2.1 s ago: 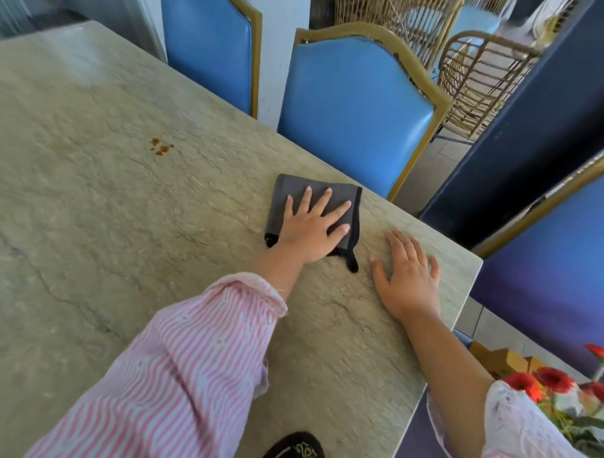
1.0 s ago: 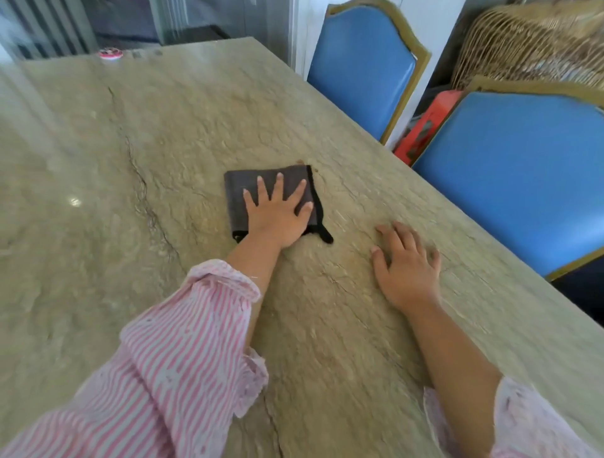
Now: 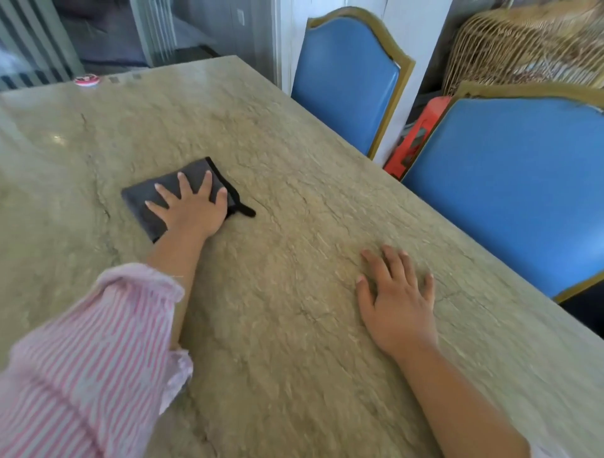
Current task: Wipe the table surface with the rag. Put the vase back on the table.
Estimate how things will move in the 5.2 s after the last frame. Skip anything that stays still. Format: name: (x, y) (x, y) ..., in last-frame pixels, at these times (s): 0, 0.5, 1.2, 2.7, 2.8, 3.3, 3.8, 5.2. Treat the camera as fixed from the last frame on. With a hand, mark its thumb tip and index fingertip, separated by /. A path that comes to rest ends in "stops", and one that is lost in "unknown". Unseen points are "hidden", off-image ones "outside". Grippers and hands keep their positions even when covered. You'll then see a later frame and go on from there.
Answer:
dark gray rag: (179, 196) (315, 202) (275, 220) (426, 383) (460, 362) (518, 431) outside outside
left hand: (224, 189)/(206, 171) (350, 205)/(346, 182) (318, 217)/(303, 193) outside/(300, 393) outside/(301, 395) outside/(302, 395) outside outside
right hand: (362, 272)/(366, 244) (364, 270)/(372, 242) (481, 326)/(483, 295) (384, 385)/(386, 332) (417, 360)/(422, 314) (464, 420)/(470, 364) outside outside

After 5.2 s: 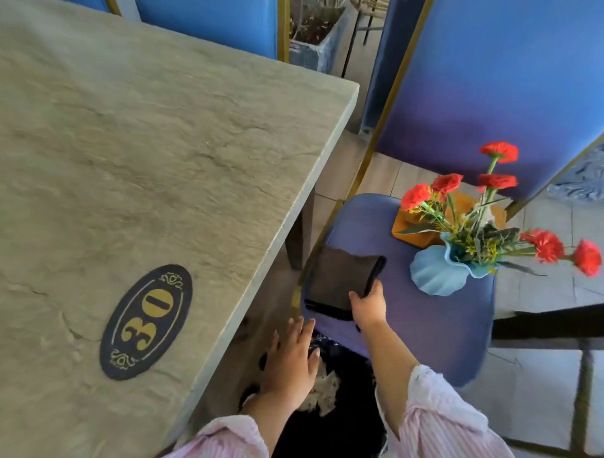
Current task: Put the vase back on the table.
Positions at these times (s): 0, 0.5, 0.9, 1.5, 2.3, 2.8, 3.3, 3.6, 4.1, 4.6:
blue vase with red flowers: (458, 255) (458, 255) (458, 255) (453, 270) hidden hidden hidden hidden outside outside
left hand: (318, 354)/(314, 336) (324, 334)/(328, 301) (359, 328)/(360, 298) (375, 332)/(373, 297) unknown
right hand: (353, 292)/(365, 282) (339, 306)/(345, 277) (414, 288)/(464, 293) (412, 275)/(445, 272) unknown

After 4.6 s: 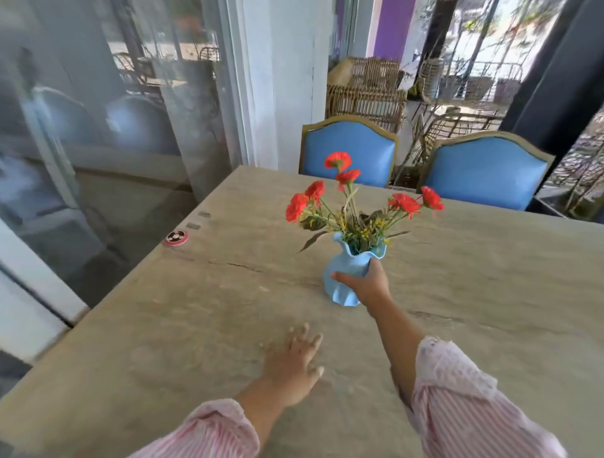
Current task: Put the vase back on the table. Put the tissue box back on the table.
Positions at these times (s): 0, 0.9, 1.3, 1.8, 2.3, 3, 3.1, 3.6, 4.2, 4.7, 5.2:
blue vase with red flowers: (353, 260) (336, 245) stops
left hand: (321, 363)/(320, 329) (327, 364)/(318, 337) (436, 415)/(404, 397) outside outside outside outside outside outside outside outside
right hand: (333, 272)/(358, 269) (345, 305)/(366, 284) (454, 405)/(452, 395) outside outside outside outside outside outside outside outside

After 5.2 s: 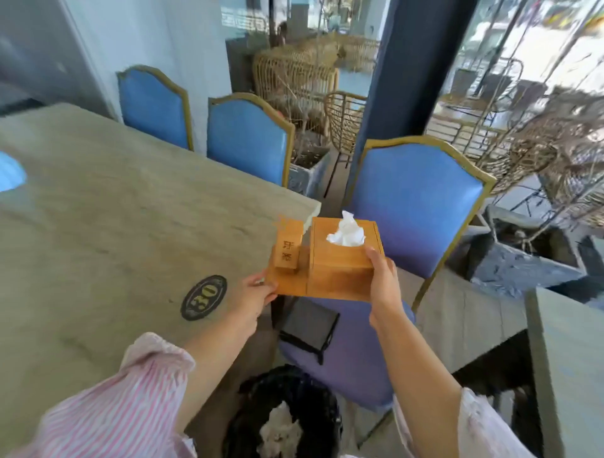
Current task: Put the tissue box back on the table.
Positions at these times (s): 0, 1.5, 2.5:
wooden tissue box: (327, 260) outside (15, 195)
left hand: (275, 287)/(268, 275) outside outside
right hand: (370, 247)/(370, 251) outside (10, 185)/(37, 200)

